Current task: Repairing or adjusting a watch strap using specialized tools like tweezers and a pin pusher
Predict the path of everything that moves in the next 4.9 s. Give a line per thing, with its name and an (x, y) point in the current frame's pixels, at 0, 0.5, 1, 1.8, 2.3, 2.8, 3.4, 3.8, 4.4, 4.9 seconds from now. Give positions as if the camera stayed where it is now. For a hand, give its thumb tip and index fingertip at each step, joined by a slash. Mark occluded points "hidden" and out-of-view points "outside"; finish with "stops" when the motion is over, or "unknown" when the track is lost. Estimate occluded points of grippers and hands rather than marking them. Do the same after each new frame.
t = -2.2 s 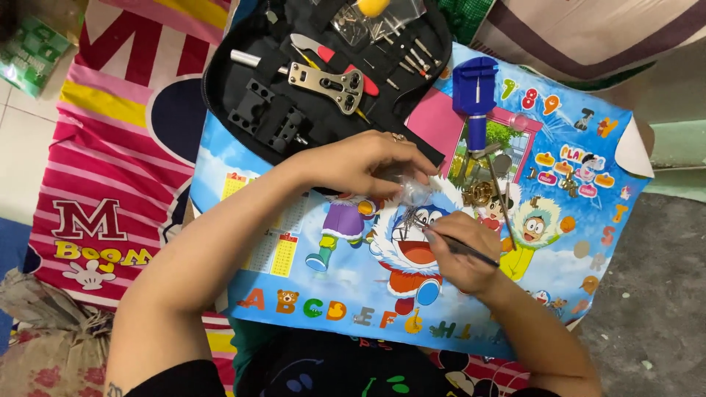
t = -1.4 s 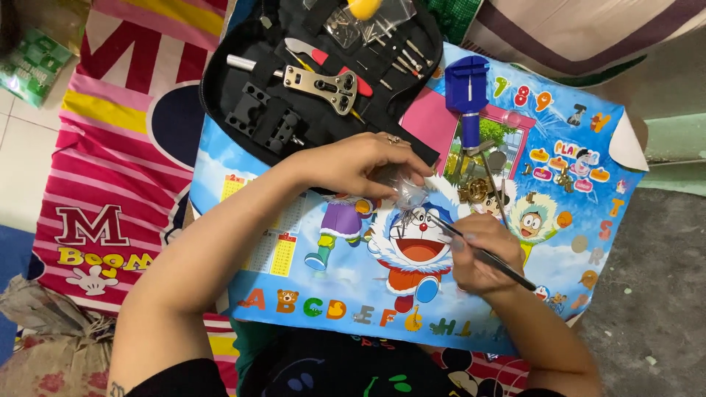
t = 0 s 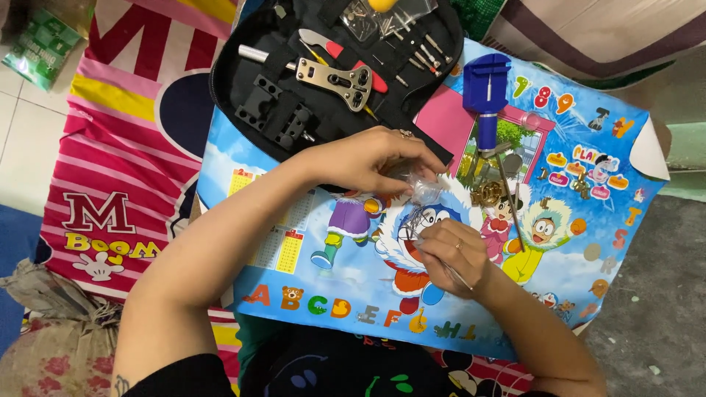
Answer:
metal tweezers: (450, 268) (485, 257) (441, 239) (497, 254) (475, 252) (498, 249) (472, 251) (481, 253) (481, 260) (484, 253)
small clear plastic bag: (421, 186) (421, 188) (421, 185) (421, 187) (424, 187) (423, 190) (424, 198) (417, 203) (410, 211) (411, 204)
left hand: (411, 192)/(444, 176) (410, 192)/(443, 176) (411, 192)/(442, 174) (413, 192)/(443, 176) (412, 192)/(443, 176) (411, 193)/(443, 178) (414, 221)/(445, 184) (405, 230)/(450, 191) (396, 240)/(439, 208) (396, 229)/(435, 200)
right hand: (417, 248)/(419, 250) (456, 239)/(463, 245) (420, 223)/(426, 228) (468, 232)/(485, 239) (448, 233)/(452, 238) (465, 227)/(476, 230) (449, 233)/(448, 231) (453, 238)/(455, 238) (452, 248)/(453, 251) (456, 236)/(459, 239)

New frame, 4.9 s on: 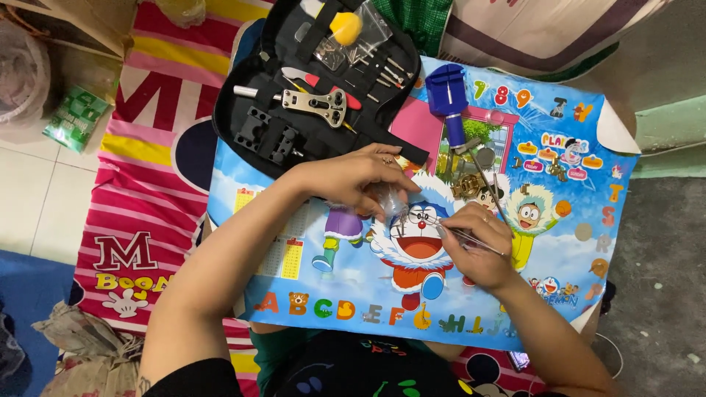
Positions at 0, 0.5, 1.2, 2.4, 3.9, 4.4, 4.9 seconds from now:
metal tweezers: (466, 236) (469, 239) (471, 228) (465, 233) (460, 237) (469, 219) (449, 220)
small clear plastic bag: (392, 200) (393, 197) (399, 193) (400, 182) (401, 182) (404, 189) (401, 171)
left hand: (381, 224)/(413, 193) (388, 219)/(417, 189) (393, 209)/(419, 179) (397, 202)/(420, 170) (401, 197)/(422, 169) (399, 202)/(423, 174) (404, 184)/(425, 157)
right hand: (438, 225)/(441, 226) (441, 231)/(440, 233) (446, 222)/(440, 220) (440, 221)/(436, 223) (432, 226)/(428, 227) (450, 211)/(450, 202) (421, 212)/(417, 206)

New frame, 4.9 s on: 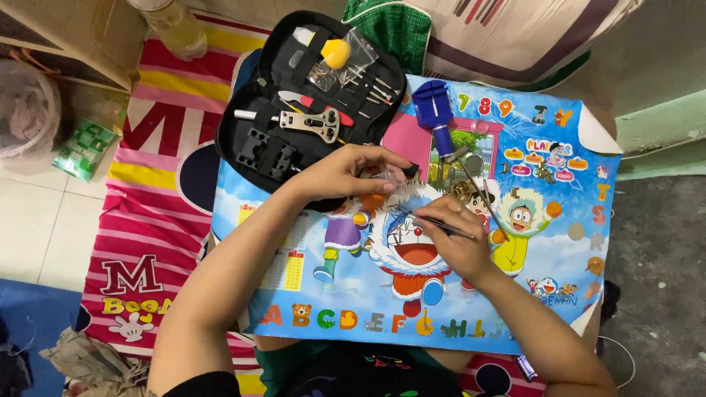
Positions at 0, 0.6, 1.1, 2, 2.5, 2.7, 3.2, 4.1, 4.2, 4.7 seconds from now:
metal tweezers: (442, 225) (473, 220) (447, 224) (466, 228) (455, 222) (450, 227) (451, 236) (434, 238) (430, 238) (429, 243)
left hand: (397, 191)/(415, 165) (397, 202)/(416, 177) (397, 188)/(414, 165) (392, 197)/(415, 179) (385, 174)/(408, 156) (381, 176)/(403, 158) (390, 196)/(413, 172) (387, 177)/(412, 154) (387, 177)/(411, 154) (394, 190)/(418, 168)
right hand: (416, 219)/(412, 213) (450, 214)/(447, 213) (418, 219)/(418, 216) (447, 221)/(444, 223) (432, 215)/(430, 216) (422, 216)/(425, 215) (422, 226)/(423, 227) (411, 229)/(410, 229) (408, 231)/(408, 231) (403, 232)/(403, 233)

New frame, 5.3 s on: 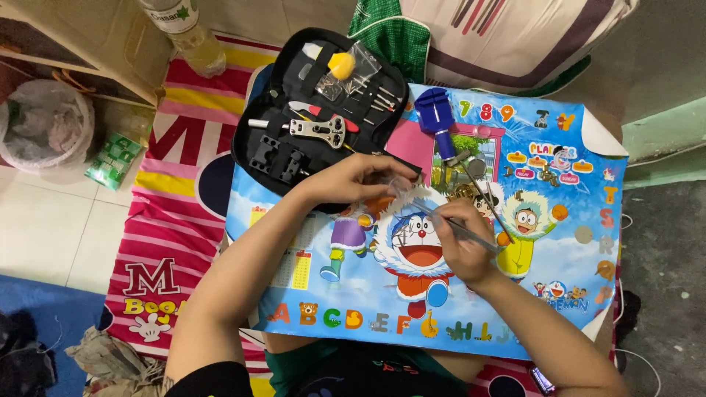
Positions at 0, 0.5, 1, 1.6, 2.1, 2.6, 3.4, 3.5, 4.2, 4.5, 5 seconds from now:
metal tweezers: (456, 228) (437, 234) (446, 228) (458, 232) (473, 240) (464, 230) (447, 231) (447, 230) (473, 234) (472, 225) (463, 226)
small clear plastic bag: (402, 186) (397, 180) (401, 194) (397, 175) (400, 188) (396, 180) (399, 181) (399, 181) (399, 197) (401, 201) (396, 185)
left hand: (395, 192)/(416, 176) (394, 182)/(415, 166) (395, 194)/(419, 183) (393, 179)/(412, 159) (393, 193)/(413, 175) (392, 184)/(413, 165) (396, 190)/(415, 170) (395, 192)/(415, 172) (397, 207)/(413, 187) (395, 210)/(412, 190) (394, 194)/(410, 177)
right hand: (438, 216)/(438, 217) (416, 222)/(417, 224) (424, 220)/(425, 219) (432, 222)/(433, 224) (446, 225)/(447, 227) (434, 219)/(438, 216) (422, 224)/(421, 225) (422, 224)/(422, 226) (448, 227)/(449, 231) (444, 218)/(451, 217) (440, 214)/(445, 215)

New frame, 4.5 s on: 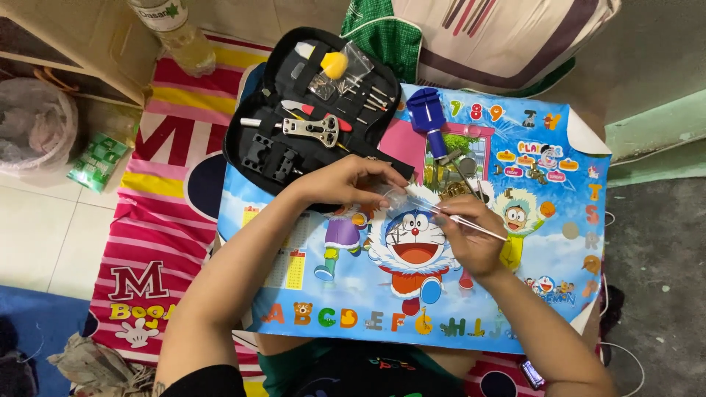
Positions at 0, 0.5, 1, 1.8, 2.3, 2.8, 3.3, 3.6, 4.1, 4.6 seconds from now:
metal tweezers: (464, 222) (455, 223) (474, 239) (430, 239) (464, 244) (469, 230) (455, 232) (453, 234) (433, 245) (473, 230)
small clear plastic bag: (396, 198) (390, 183) (389, 191) (392, 179) (395, 196) (395, 199) (397, 190) (396, 190) (397, 187) (399, 196)
left hand: (390, 207)/(407, 188) (389, 191)/(404, 174) (389, 202)/(405, 181) (388, 181)/(408, 168) (390, 205)/(410, 181) (387, 210)/(408, 187) (390, 196)/(406, 180) (390, 196)/(406, 180) (391, 193)/(407, 178) (391, 205)/(410, 186)
right hand: (438, 214)/(444, 214) (433, 211)/(438, 212) (446, 225)/(455, 227) (406, 231)/(411, 232) (431, 231)/(438, 234) (440, 217)/(445, 219) (429, 226)/(432, 226) (425, 226)/(429, 231) (409, 229)/(416, 239) (441, 215)/(451, 219)

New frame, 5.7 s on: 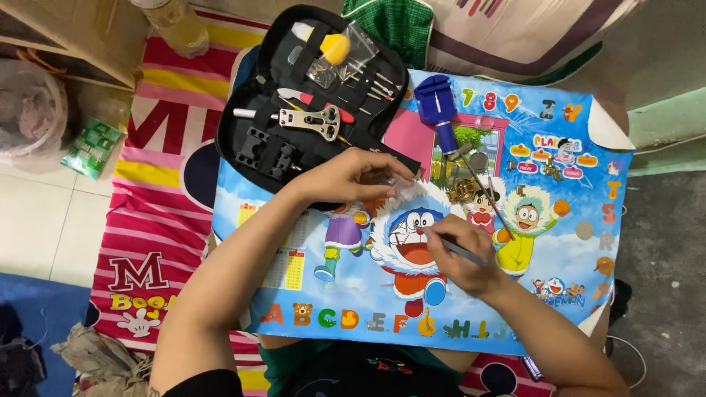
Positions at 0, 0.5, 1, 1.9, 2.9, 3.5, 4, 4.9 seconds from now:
metal tweezers: (453, 247) (472, 249) (449, 265) (454, 249) (461, 243) (472, 228) (456, 243) (459, 239)
right hand: (427, 232)/(432, 235) (437, 225)/(448, 230) (414, 259)/(421, 265) (425, 238)/(432, 244) (432, 234)/(432, 233) (451, 219)/(452, 218) (433, 229)/(435, 232) (430, 230)/(431, 232)

